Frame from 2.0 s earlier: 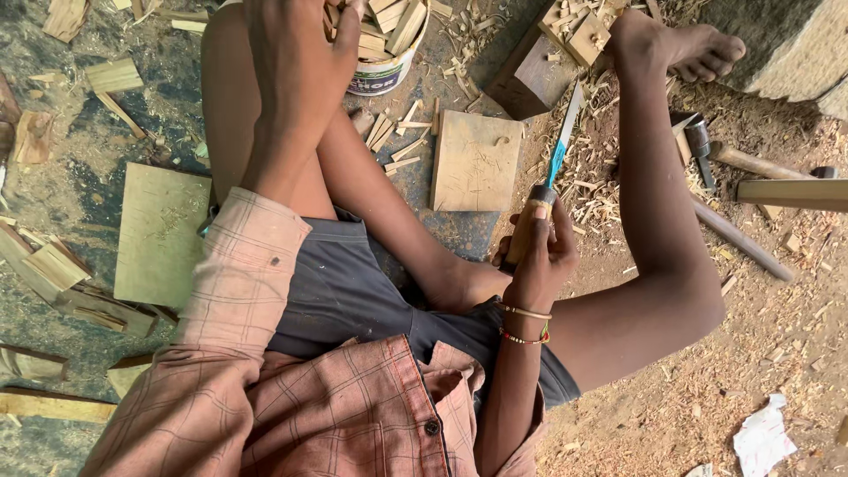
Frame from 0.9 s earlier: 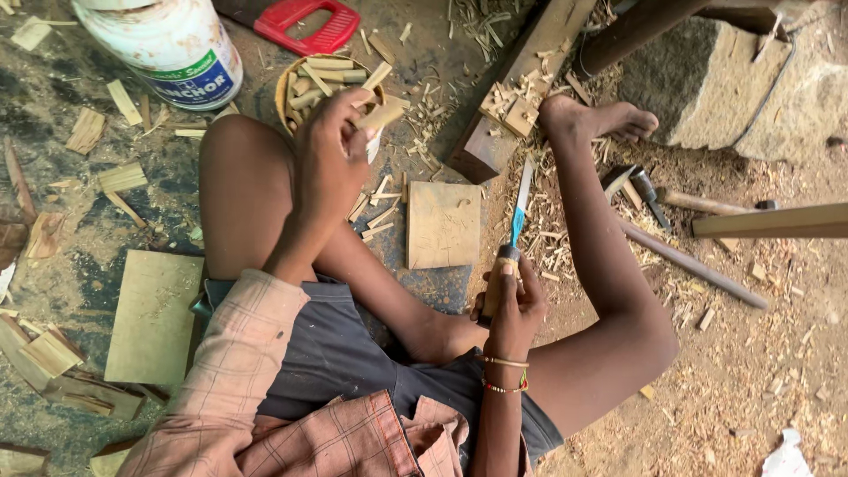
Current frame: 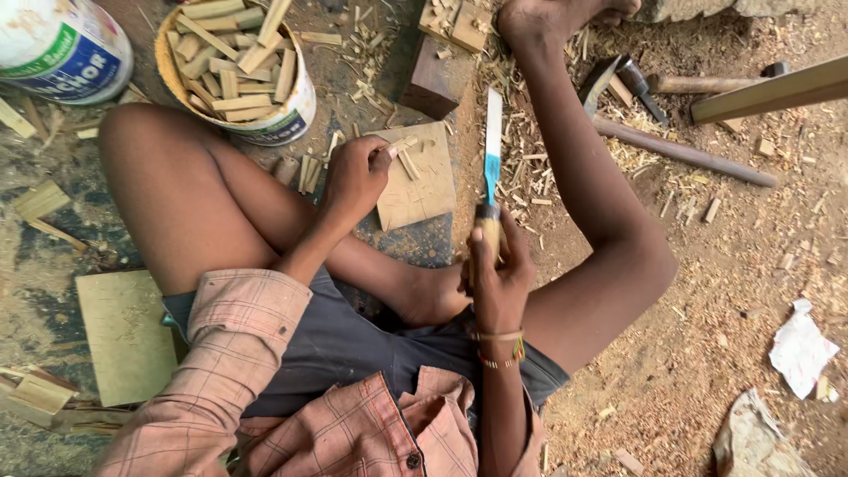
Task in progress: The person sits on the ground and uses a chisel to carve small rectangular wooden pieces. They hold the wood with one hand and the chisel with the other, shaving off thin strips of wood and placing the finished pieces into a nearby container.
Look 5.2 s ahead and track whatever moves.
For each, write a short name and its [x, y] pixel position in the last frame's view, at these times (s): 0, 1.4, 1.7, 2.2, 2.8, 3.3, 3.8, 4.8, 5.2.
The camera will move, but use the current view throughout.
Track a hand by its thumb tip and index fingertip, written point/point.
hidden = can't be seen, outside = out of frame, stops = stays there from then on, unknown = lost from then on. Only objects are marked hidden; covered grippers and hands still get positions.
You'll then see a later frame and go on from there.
chisel with blue blade and wooden handle: [490, 192] [458, 232] [463, 231] [466, 202] [458, 183] [447, 184] [447, 157] [450, 183] [447, 159]
small pale wooden stick: [396, 148] [448, 76] [449, 70] stops
left hand: [391, 149]/[389, 153] [445, 94]/[434, 89] [442, 91]/[431, 87] [434, 97]/[420, 67] [440, 96]/[413, 49] [437, 93]/[414, 47] [443, 89]/[413, 60] [435, 98]/[412, 55] [438, 98]/[414, 53]
right hand: [476, 233]/[498, 207] [446, 276]/[474, 250] [452, 272]/[479, 249] [457, 252]/[487, 221] [453, 230]/[482, 195] [437, 227]/[465, 196] [437, 199]/[468, 167] [445, 221]/[470, 189] [434, 201]/[464, 173]

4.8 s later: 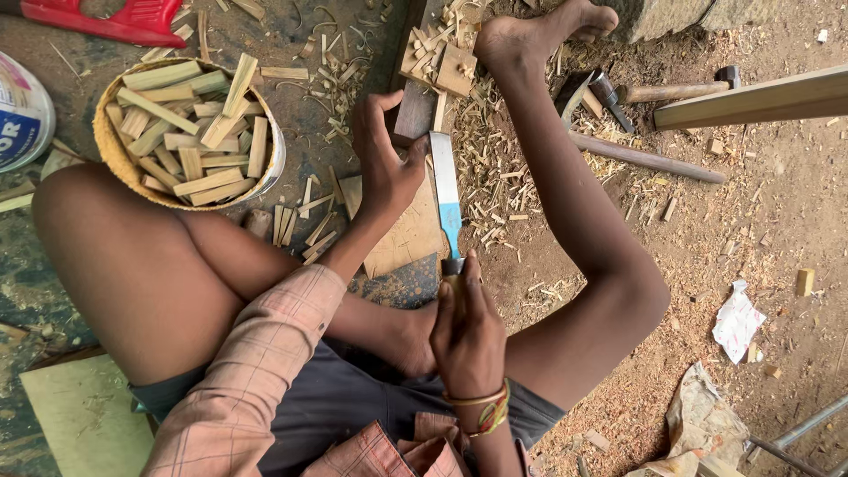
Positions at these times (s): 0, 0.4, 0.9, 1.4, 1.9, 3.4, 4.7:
chisel with blue blade and wooden handle: [453, 242] [445, 211] [448, 218] [477, 228] [465, 231] [447, 233] [455, 234]
left hand: [424, 139]/[399, 98] [427, 138]/[400, 94] [425, 150]/[399, 108] [430, 145]/[428, 130] [443, 158]/[441, 128] [415, 135]/[387, 120] [421, 146]/[405, 143]
right hand: [452, 285]/[475, 248] [435, 258]/[464, 225] [447, 265]/[470, 233] [467, 275]/[489, 241] [455, 278]/[478, 242] [445, 280]/[470, 244] [453, 280]/[476, 242]

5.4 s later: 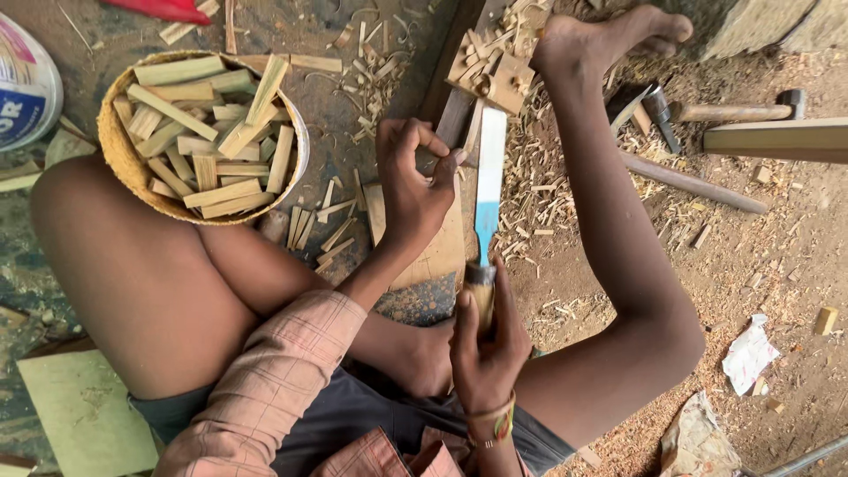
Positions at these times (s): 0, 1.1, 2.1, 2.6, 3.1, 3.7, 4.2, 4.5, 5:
chisel with blue blade and wooden handle: [484, 244] [480, 265] [502, 242] [494, 258] [479, 259] [464, 246] [488, 234] [484, 260] [474, 264]
small pale wooden stick: [473, 129] [476, 119] [471, 122] [472, 130] [471, 118] [466, 110] [461, 118] stops
left hand: [457, 152]/[437, 153] [456, 157]/[440, 126] [457, 155]/[459, 135] [463, 157]/[460, 143] [453, 152]/[448, 143] [450, 144]/[428, 128] [451, 146]/[445, 139] [460, 153]/[446, 141] [455, 148]/[419, 127]
right hand: [466, 292]/[499, 257] [473, 321]/[499, 283] [483, 296]/[509, 260] [479, 310]/[508, 277] [473, 307]/[503, 272] [454, 293]/[488, 259] [470, 292]/[492, 252] [471, 314]/[505, 275] [469, 316]/[490, 275]

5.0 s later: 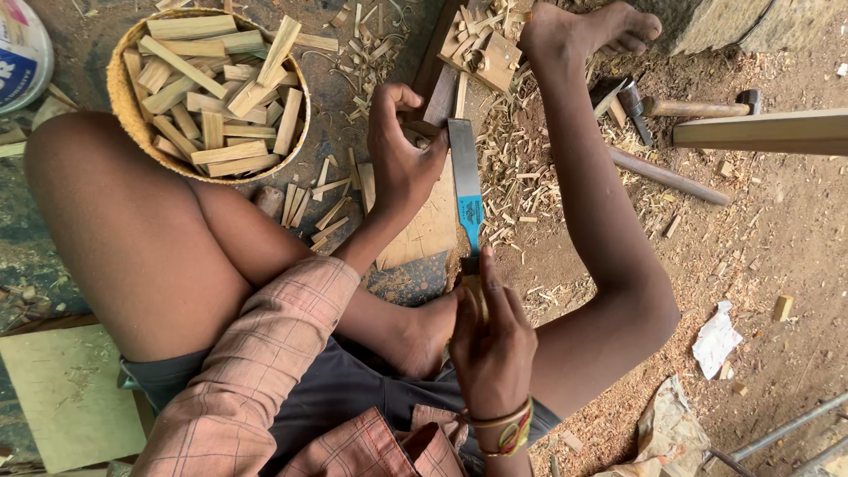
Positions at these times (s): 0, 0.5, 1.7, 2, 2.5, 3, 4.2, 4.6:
chisel with blue blade and wooden handle: [473, 237] [451, 207] [462, 226] [465, 204] [461, 193] [498, 226] [454, 222] [457, 187]
small pale wooden stick: [461, 95] [426, 92] [459, 85] stops
left hand: [450, 125]/[415, 103] [448, 123]/[414, 94] [446, 125]/[431, 79] [452, 123]/[434, 77] [445, 122]/[438, 86] [446, 124]/[445, 108] [441, 113]/[425, 89] [448, 112]/[421, 90]
right hand: [468, 290]/[489, 248] [446, 253]/[472, 210] [454, 279]/[480, 238] [455, 260]/[478, 218] [448, 234]/[478, 200] [482, 277]/[505, 246] [446, 269]/[475, 236] [443, 235]/[476, 203]

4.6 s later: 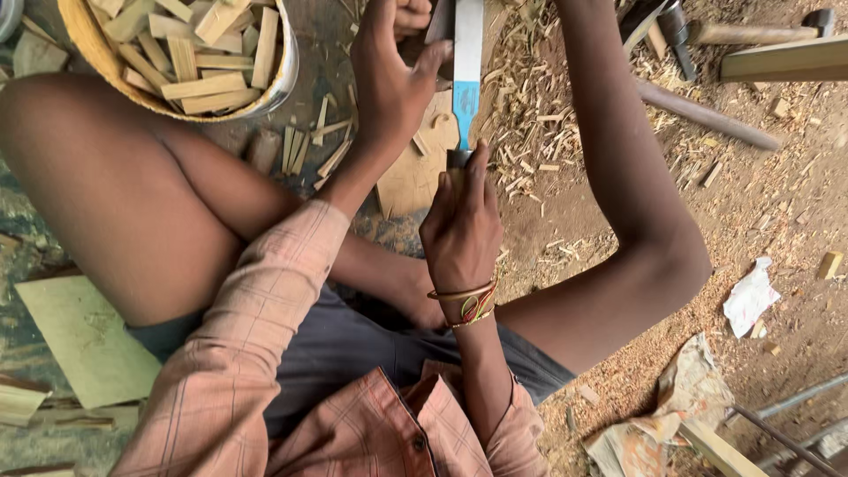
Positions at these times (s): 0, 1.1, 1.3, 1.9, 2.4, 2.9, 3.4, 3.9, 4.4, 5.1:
chisel with blue blade and wooden handle: [464, 130] [479, 178] [467, 179] [450, 161] [531, 197] [478, 196] [469, 167] [483, 148] [476, 187] [473, 163]
small pale wooden stick: [469, 9] [469, 9] [469, 9] [467, 25] [466, 38] [468, 20] [466, 19] [465, 17] [464, 16] outside
left hand: [456, 39]/[422, 11] [451, 40]/[434, 20] [449, 45]/[434, 20] [430, 72]/[409, 48] [447, 76]/[448, 54] [447, 68]/[444, 51] [438, 61]/[437, 53] [444, 57]/[435, 55] [448, 56]/[442, 51] [440, 41]/[436, 38]
right hand: [449, 184]/[485, 148] [475, 242]/[502, 190] [460, 237]/[489, 190] [437, 214]/[461, 173] [504, 248]/[536, 209] [470, 245]/[497, 206] [457, 210]/[484, 172] [482, 212]/[503, 169] [477, 243]/[499, 203] [471, 217]/[494, 183]

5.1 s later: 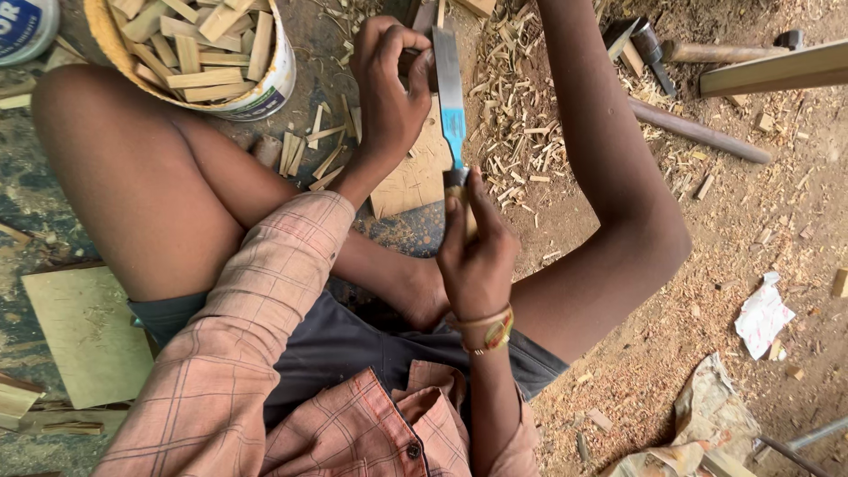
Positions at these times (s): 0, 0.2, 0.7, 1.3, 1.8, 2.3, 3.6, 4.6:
chisel with blue blade and wooden handle: [456, 150] [451, 129] [470, 153] [461, 167] [437, 146] [443, 123] [449, 155] [465, 187]
small pale wooden stick: [441, 15] [440, 19] [436, 31] [438, 25] hidden hidden [430, 17] [428, 23]
left hand: [423, 55]/[419, 51] [423, 57]/[420, 50] [426, 65]/[429, 39] [424, 60]/[415, 54] [420, 44]/[404, 38] [422, 48]/[412, 39] [415, 54]/[408, 48] [434, 55]/[412, 35]
right hand: [457, 198]/[477, 168] [448, 176]/[470, 143] [473, 206]/[486, 170] [462, 216]/[482, 179] [434, 198]/[454, 159] [442, 168]/[464, 132] [451, 202]/[472, 169] [464, 229]/[481, 193]

